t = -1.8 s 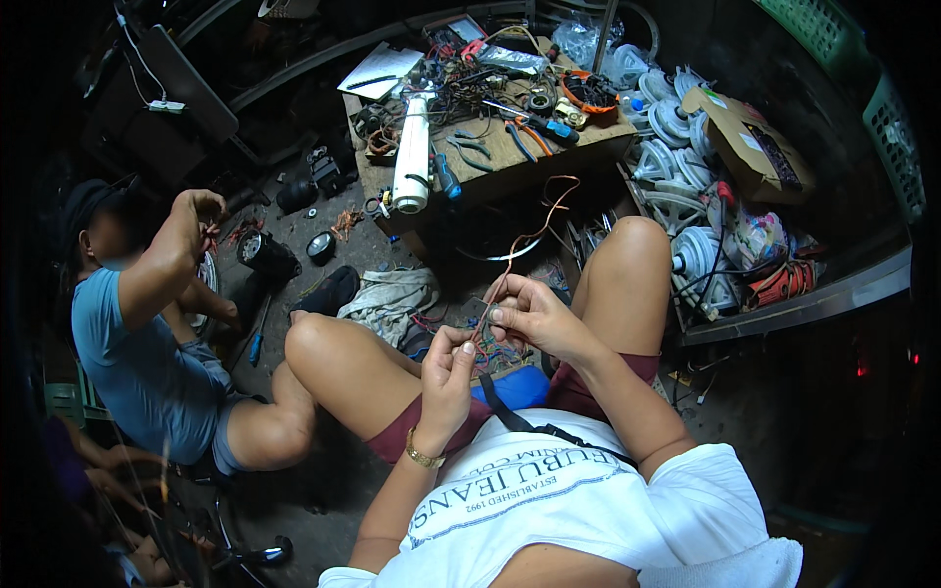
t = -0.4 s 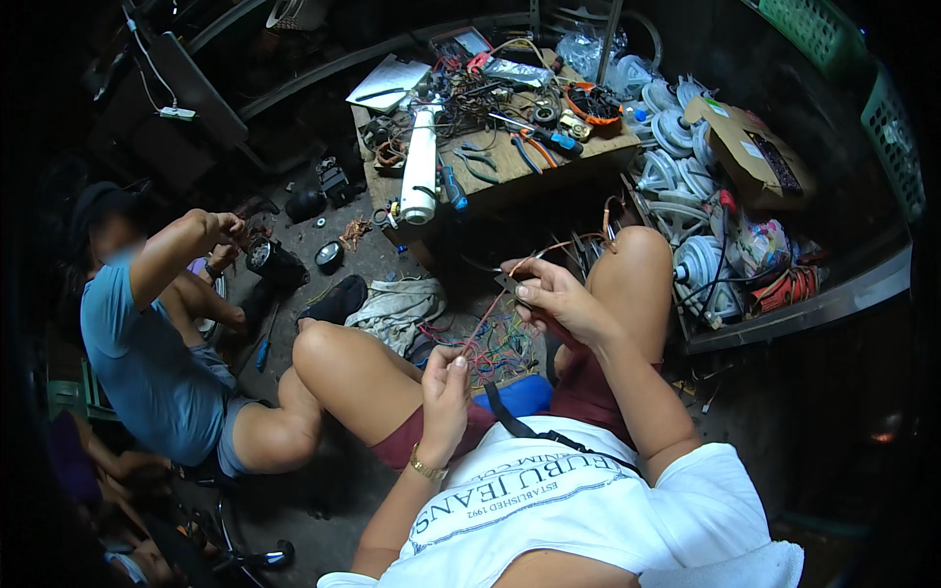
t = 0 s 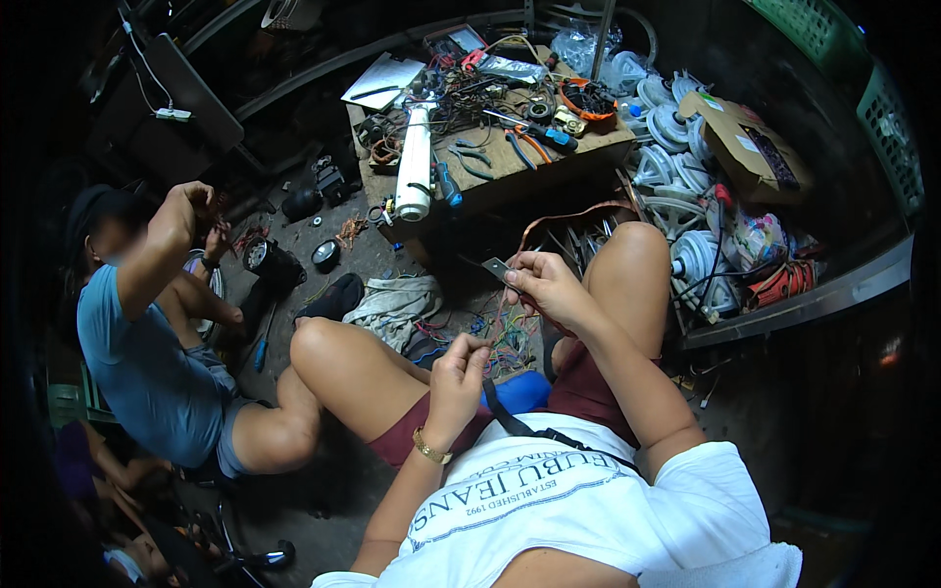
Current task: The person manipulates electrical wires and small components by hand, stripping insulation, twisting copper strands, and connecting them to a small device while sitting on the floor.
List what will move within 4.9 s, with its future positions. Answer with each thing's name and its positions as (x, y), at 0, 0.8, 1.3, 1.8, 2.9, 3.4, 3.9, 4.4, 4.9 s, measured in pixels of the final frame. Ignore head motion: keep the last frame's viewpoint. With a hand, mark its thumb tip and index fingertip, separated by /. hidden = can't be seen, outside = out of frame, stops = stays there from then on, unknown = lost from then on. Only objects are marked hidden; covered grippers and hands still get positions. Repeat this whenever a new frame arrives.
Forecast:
long reddish copper wire: (525, 235) (497, 279) (494, 287) (495, 285) (495, 275) (512, 259) (473, 292) (470, 288) (443, 319)
red utility knife: (518, 284) (481, 335) (476, 341) (470, 343) (487, 311) (495, 289) (510, 274) (511, 312) (511, 348)
left hand: (483, 346)/(484, 343) (466, 334)/(471, 334) (461, 342)/(473, 345) (456, 357)/(469, 359) (464, 376)/(471, 377) (472, 309)/(479, 312) (458, 298)/(461, 290) (465, 292)/(468, 284) (376, 265)/(390, 269)
right hand: (504, 275)/(500, 276) (474, 332)/(469, 323) (472, 337)/(468, 329) (467, 337)/(466, 333) (485, 301)/(484, 299) (484, 299)/(485, 288) (490, 283)/(485, 277) (474, 289)/(468, 290) (490, 343)/(490, 340)

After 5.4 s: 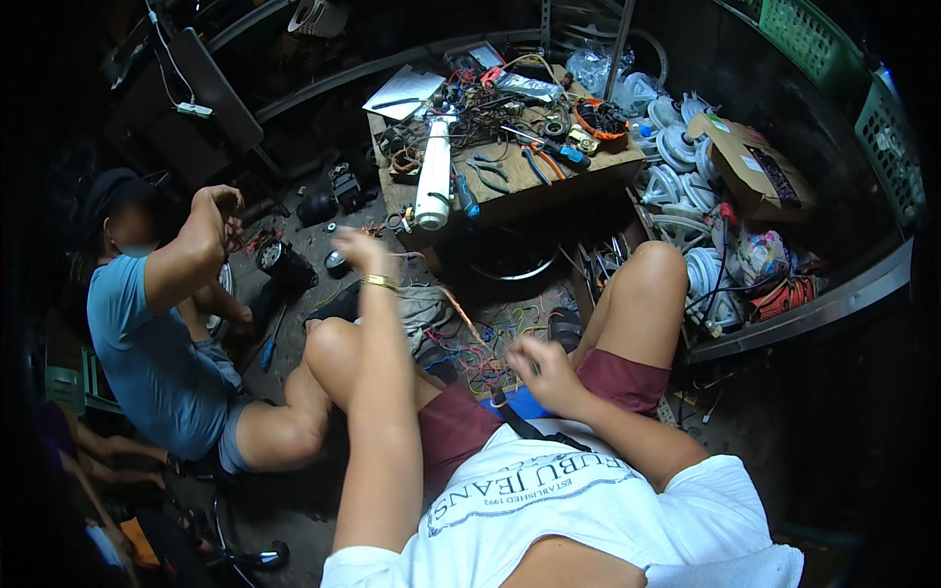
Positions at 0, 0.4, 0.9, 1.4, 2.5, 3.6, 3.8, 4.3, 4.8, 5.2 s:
long reddish copper wire: (453, 303) (544, 239) (533, 297) (542, 286) (528, 268) (540, 301) (535, 307) (532, 312) (508, 301) (500, 257)
red utility knife: (532, 366) (590, 301) (570, 360) (562, 349) (567, 331) (567, 329) (567, 333) (574, 323) (579, 223) (504, 159)
left hand: (371, 211)/(378, 212) (465, 227)/(457, 232) (535, 284)/(533, 271) (535, 319)/(530, 310) (516, 296)/(516, 301) (519, 328)/(518, 330) (515, 334)/(514, 336) (509, 347)/(508, 350) (489, 318)/(489, 320) (490, 270)/(486, 270)
right hand: (537, 359)/(537, 357) (567, 293)/(560, 292) (551, 308)/(536, 308) (555, 272)/(538, 288) (551, 297)/(542, 294) (538, 306)/(538, 300) (541, 304)/(541, 299) (550, 293)/(549, 290) (568, 189)/(563, 191) (502, 230)/(504, 234)

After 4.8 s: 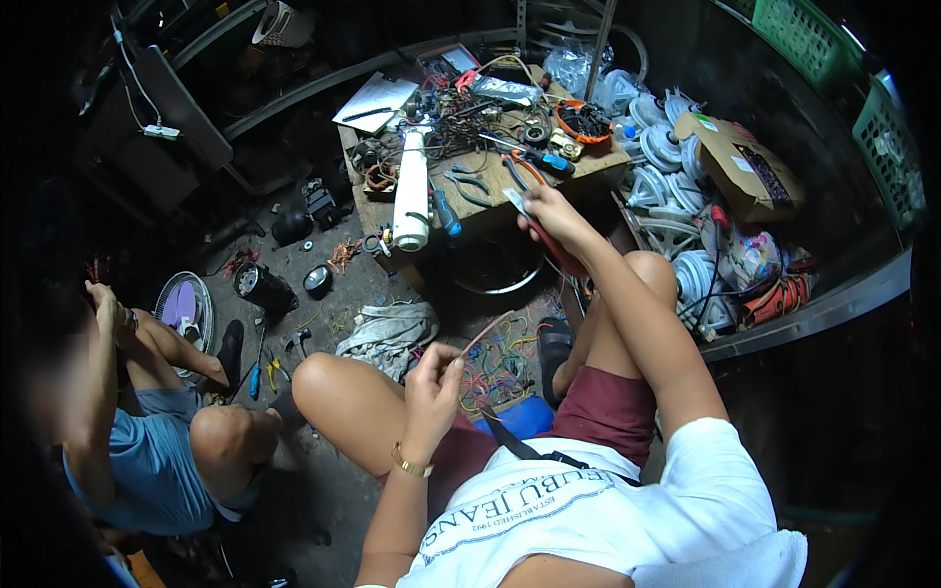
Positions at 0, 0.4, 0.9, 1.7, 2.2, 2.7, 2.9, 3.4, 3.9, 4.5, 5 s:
long reddish copper wire: (479, 337) (465, 290) (474, 296) (488, 318) (493, 325) (501, 316) (505, 314) (489, 280) (490, 287) (503, 237) (460, 247)
red utility knife: (545, 237) (458, 176) stops
left hand: (461, 358)/(461, 359) (455, 305)/(451, 306) (473, 310)/(467, 313) (487, 330)/(484, 336) (495, 341)/(494, 348) (495, 330)/(498, 332) (503, 328)/(506, 329) (489, 318)/(495, 324) (493, 296)/(494, 294) (412, 272)/(421, 289) (401, 269)/(409, 271)
right hand: (531, 200)/(525, 202) (463, 257)/(465, 259) (472, 271)/(471, 279) (489, 294)/(488, 300) (528, 263)/(517, 273) (507, 299)/(498, 306) (509, 287)/(498, 296) (552, 209)/(541, 216) (496, 285)/(494, 276) (579, 213)/(570, 205) (459, 313)/(441, 299)

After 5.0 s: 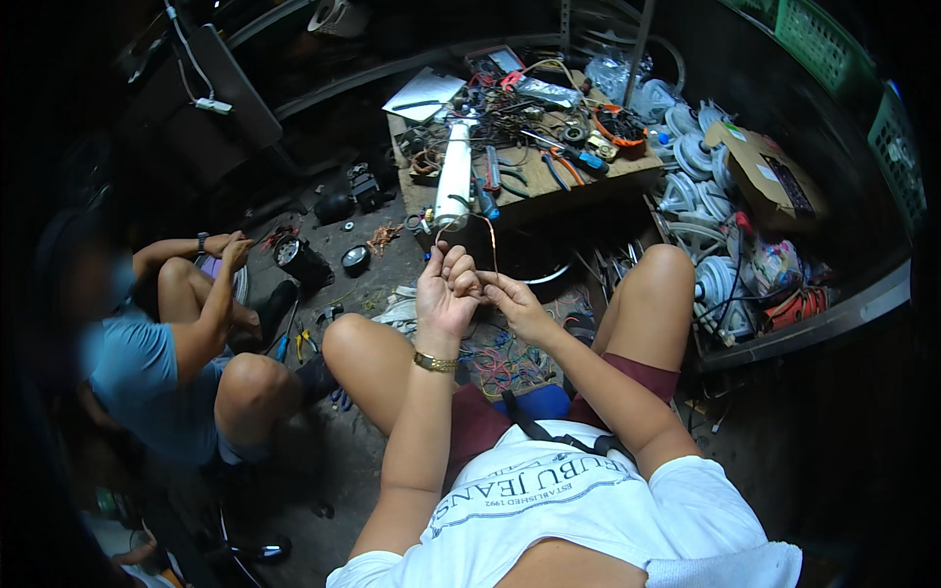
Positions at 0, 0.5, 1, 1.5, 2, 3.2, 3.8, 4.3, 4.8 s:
long reddish copper wire: (490, 228) (492, 253) (484, 267) (503, 269) (510, 256) (514, 262) (505, 280) (507, 283) (507, 269)
left hand: (434, 244)/(441, 245) (416, 250)/(432, 250) (419, 274)/(419, 280) (504, 280)/(512, 274) (491, 272)/(502, 277) (496, 294)/(495, 297) (510, 289)/(509, 260) (511, 299)/(515, 306) (490, 276)/(491, 277)
right hand: (485, 288)/(469, 276) (510, 296)/(502, 308) (526, 265)/(515, 275) (519, 259)/(510, 266) (533, 261)/(520, 267) (540, 258)/(539, 242) (510, 274)/(508, 281) (520, 285)/(510, 271) (512, 274)/(523, 284)

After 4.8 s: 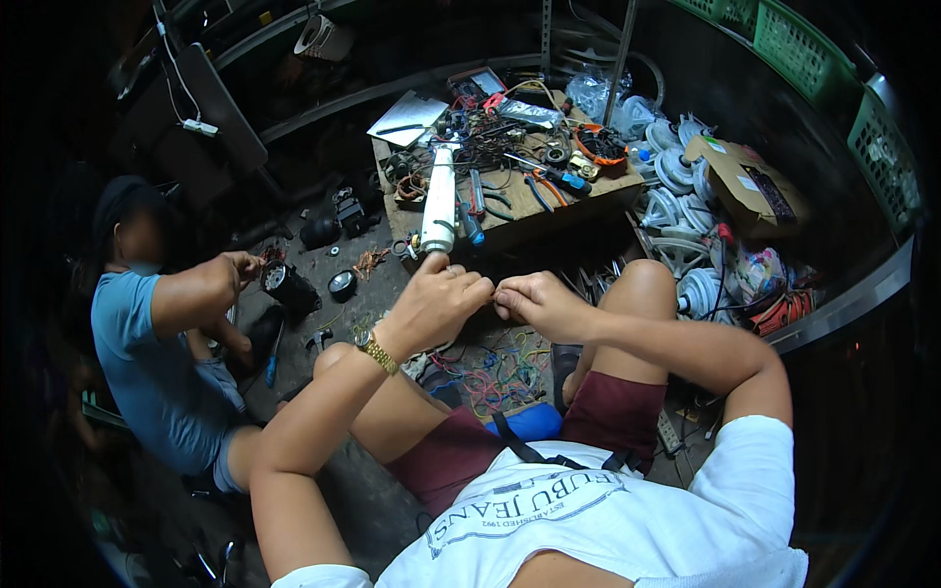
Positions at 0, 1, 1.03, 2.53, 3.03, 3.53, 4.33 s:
tangled wire bundle with small component: hidden hidden hidden (461, 128) (461, 128) (473, 118) outside
left hand: (477, 303)/(478, 304) (464, 276)/(463, 273) (465, 276)/(463, 273) (345, 241)/(325, 239) (414, 154)/(409, 144) (468, 111)/(461, 116) outside
right hand: (499, 301)/(510, 309) (499, 277)/(503, 299) (499, 273)/(502, 296) (505, 265)/(504, 256) (514, 266)/(516, 259) (525, 278)/(528, 267) (524, 232)/(528, 221)

